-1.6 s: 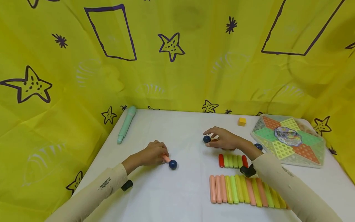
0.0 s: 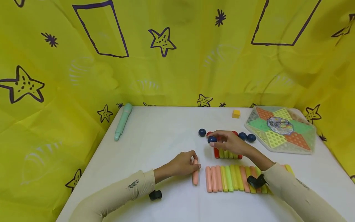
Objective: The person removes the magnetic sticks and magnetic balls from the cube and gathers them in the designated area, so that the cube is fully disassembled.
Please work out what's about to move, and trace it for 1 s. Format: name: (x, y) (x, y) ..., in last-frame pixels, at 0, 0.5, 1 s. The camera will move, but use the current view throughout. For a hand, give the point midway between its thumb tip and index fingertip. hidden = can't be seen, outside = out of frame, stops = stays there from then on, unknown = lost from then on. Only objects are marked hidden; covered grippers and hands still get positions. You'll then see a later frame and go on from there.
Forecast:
dark blue magnetic ball: (212, 140) (207, 126) (194, 129)
left hand: (201, 165) (197, 158) (165, 137)
right hand: (212, 141) (207, 128) (195, 130)

